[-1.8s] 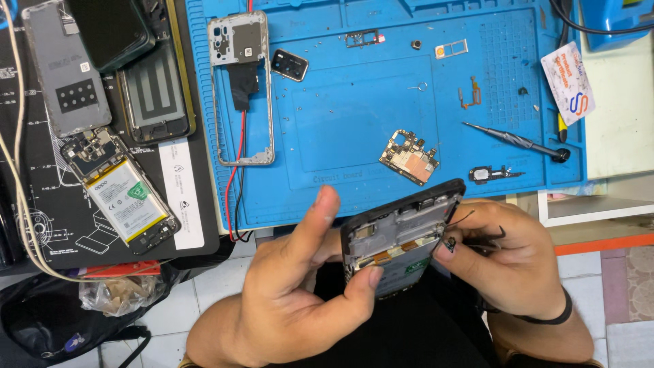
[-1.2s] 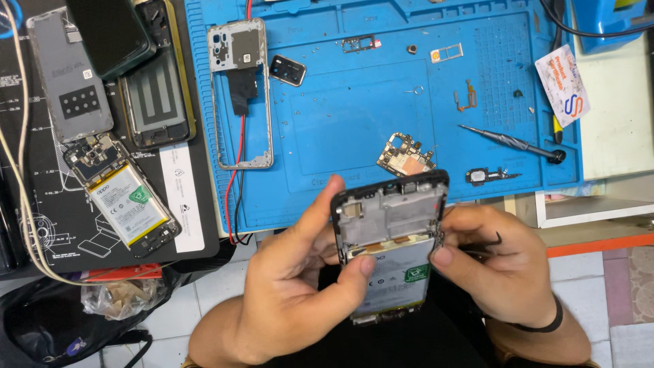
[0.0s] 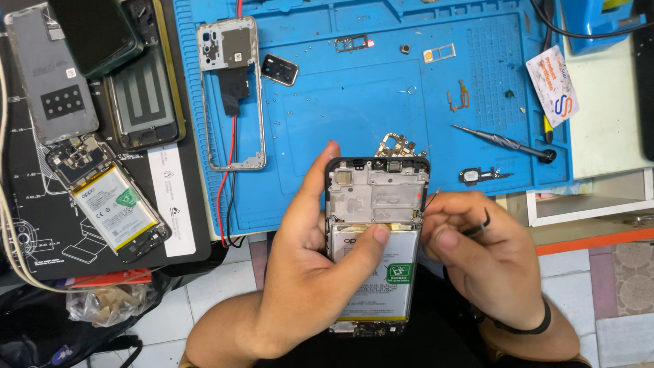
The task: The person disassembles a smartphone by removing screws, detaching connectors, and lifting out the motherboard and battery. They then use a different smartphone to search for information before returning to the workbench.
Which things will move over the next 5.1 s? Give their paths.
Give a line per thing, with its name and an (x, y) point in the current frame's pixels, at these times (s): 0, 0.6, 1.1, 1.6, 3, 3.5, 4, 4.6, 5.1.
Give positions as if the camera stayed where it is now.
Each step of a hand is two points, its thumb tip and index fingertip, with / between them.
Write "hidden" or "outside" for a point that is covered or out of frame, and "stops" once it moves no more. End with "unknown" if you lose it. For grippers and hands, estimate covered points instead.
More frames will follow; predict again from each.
opened phone chassis with battery: (375, 244) (387, 245) (380, 247) (370, 247) (366, 247) (350, 230) (319, 217) (321, 203) (326, 200)
curved metal tweezers: (470, 232) (506, 231) (516, 233) (505, 241) (460, 254) (445, 257) (457, 190) (507, 128) (507, 128)
left hand: (379, 233)/(335, 148) (394, 254)/(358, 157) (388, 255)/(347, 158) (375, 254)/(328, 159) (372, 249)/(318, 154) (357, 226)/(294, 138) (322, 199)/(278, 137) (325, 181)/(287, 129) (335, 203)/(284, 142)
right hand: (445, 232)/(431, 205) (460, 221)/(467, 211) (474, 226)/(474, 214) (448, 233)/(464, 203) (416, 256)/(416, 223) (404, 264)/(397, 232) (439, 205)/(431, 167) (430, 181)/(444, 149) (403, 198)/(421, 158)

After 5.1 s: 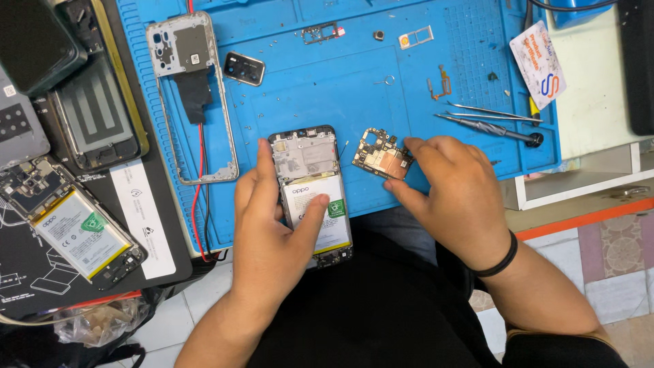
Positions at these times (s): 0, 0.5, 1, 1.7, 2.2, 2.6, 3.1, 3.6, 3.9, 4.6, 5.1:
opened phone chassis with battery: (313, 197) (317, 190) (320, 169) stops
motherboard with copper shield: (383, 154) (408, 143) (429, 149) (408, 217) (410, 214) (412, 213) (413, 220) (415, 243) (413, 228) (408, 213) (405, 211)
left hand: (323, 200)/(264, 141) (326, 190)/(295, 140) (336, 226)/(325, 151) (362, 243)/(341, 167) (366, 244)/(346, 162) (366, 246)/(348, 164) (364, 245)/(349, 165) (364, 254)/(354, 172) (364, 250)/(349, 173) (365, 241)/(348, 168) (365, 240)/(348, 166)
right hand: (392, 188)/(407, 146) (406, 171)/(432, 135) (414, 175)/(461, 117) (397, 217)/(457, 166) (402, 218)/(464, 166) (412, 228)/(471, 165) (412, 239)/(473, 177) (406, 271)/(465, 219) (416, 245)/(471, 189) (407, 224)/(457, 169) (403, 223)/(443, 163)

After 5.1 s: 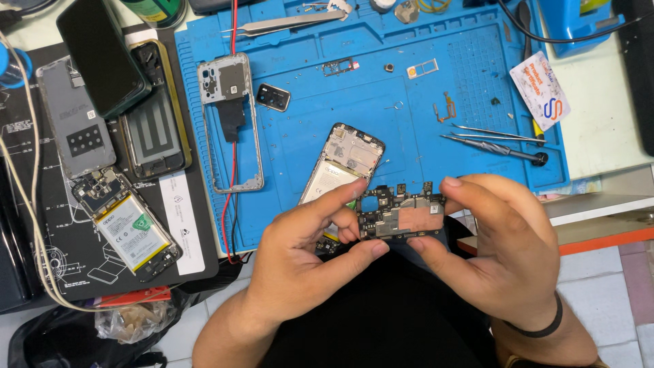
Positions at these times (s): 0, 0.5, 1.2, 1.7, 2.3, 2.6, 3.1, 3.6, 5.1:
motherboard with copper shield: (402, 213) (401, 211) (403, 217) (402, 216) (404, 201) (416, 175) (410, 171) stops
smartphone in dark green case: (103, 56) (103, 56) (103, 56) (103, 56) (103, 56) (103, 56) (135, 15) (15, 79) (481, 256)
left hand: (379, 253)/(364, 182) (378, 255)/(363, 182) (379, 255)/(369, 186) (377, 257)/(367, 184) (371, 226)/(349, 171) (322, 225)/(302, 240) (202, 41)/(133, 27) (84, 145)/(42, 112) (474, 277)/(472, 243)
right hand: (416, 238)/(453, 180) (414, 236)/(444, 177) (413, 238)/(445, 186) (413, 238)/(442, 191) (435, 225)/(455, 165) (461, 177)/(467, 127) (493, 162)/(507, 132) (463, 199)/(485, 165) (520, 258)/(486, 238)

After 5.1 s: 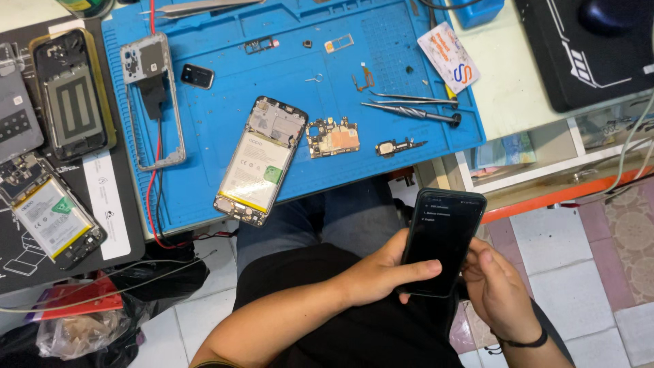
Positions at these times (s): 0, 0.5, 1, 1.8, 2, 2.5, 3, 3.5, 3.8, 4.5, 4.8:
smartphone in dark green case: (442, 243) (419, 244) (453, 252) (472, 231) (469, 236) (451, 243) (455, 258) (449, 256) (449, 256) (447, 271) (443, 251)
silver phone mid-frame: (153, 102) (153, 102) (153, 102) (153, 102) (153, 102) (153, 102) (153, 102) (153, 102) (147, 94) (111, 96) (132, 113)
left hand: (437, 264)/(438, 235) (399, 261)/(401, 210) (448, 278)/(437, 215) (479, 275)/(448, 195) (473, 278)/(443, 198) (448, 284)/(421, 212) (428, 319)/(421, 249) (199, 121)/(151, 86) (172, 128)/(144, 90) (122, 128)/(92, 100) (126, 151)/(124, 152)
right hand: (486, 247)/(454, 231) (454, 256)/(426, 241) (487, 249)/(469, 234) (487, 253)/(479, 195) (476, 262)/(484, 204) (456, 281)/(470, 221) (481, 268)/(460, 225) (477, 266)/(455, 226) (473, 265)/(456, 227) (480, 271)/(432, 223) (452, 272)/(442, 218)

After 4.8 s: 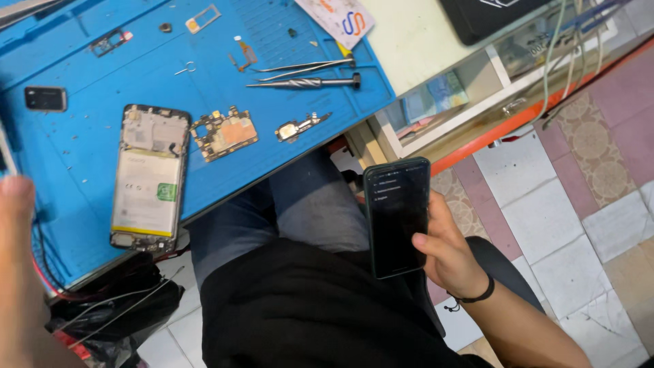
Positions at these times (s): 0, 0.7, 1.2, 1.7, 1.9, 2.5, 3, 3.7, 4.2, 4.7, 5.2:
smartphone in dark green case: (398, 218) (387, 211) (388, 206) (397, 216) (395, 219) (381, 199) (376, 192) (383, 193) (392, 200) (378, 197) (380, 198)
silver phone mid-frame: (6, 158) (34, 203) stops
left hand: (38, 196)/(41, 197) (384, 260)/(368, 186) (382, 254)/(360, 180) (387, 270)/(375, 191) (384, 269)/(371, 193) (369, 245)/(352, 172) (364, 240)/(347, 165) (366, 241)/(350, 169) (377, 243)/(362, 174) (368, 237)/(350, 170) (369, 235)/(353, 171)
right hand: (415, 234)/(399, 180) (399, 232)/(399, 186) (420, 222)/(398, 188) (413, 199)/(415, 178) (413, 198)/(416, 180) (393, 234)/(399, 174) (389, 231)/(393, 176) (398, 227)/(397, 188) (407, 208)/(408, 179) (399, 233)/(404, 169) (403, 232)/(403, 170)

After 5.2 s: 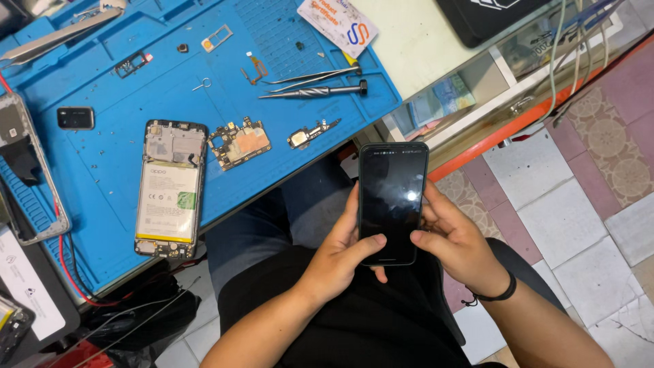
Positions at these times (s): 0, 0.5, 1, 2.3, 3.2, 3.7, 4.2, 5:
left hand: (382, 240)/(363, 178) (375, 243)/(358, 181) (375, 248)/(358, 180) (374, 254)/(362, 183) (380, 243)/(359, 179) (375, 253)/(362, 181) stops
right hand: (416, 236)/(413, 174) (414, 238)/(406, 183) (409, 242)/(406, 179) (411, 255)/(413, 174) (409, 256)/(413, 175) (402, 260)/(415, 172) (413, 248)/(418, 174) (402, 252)/(417, 174)

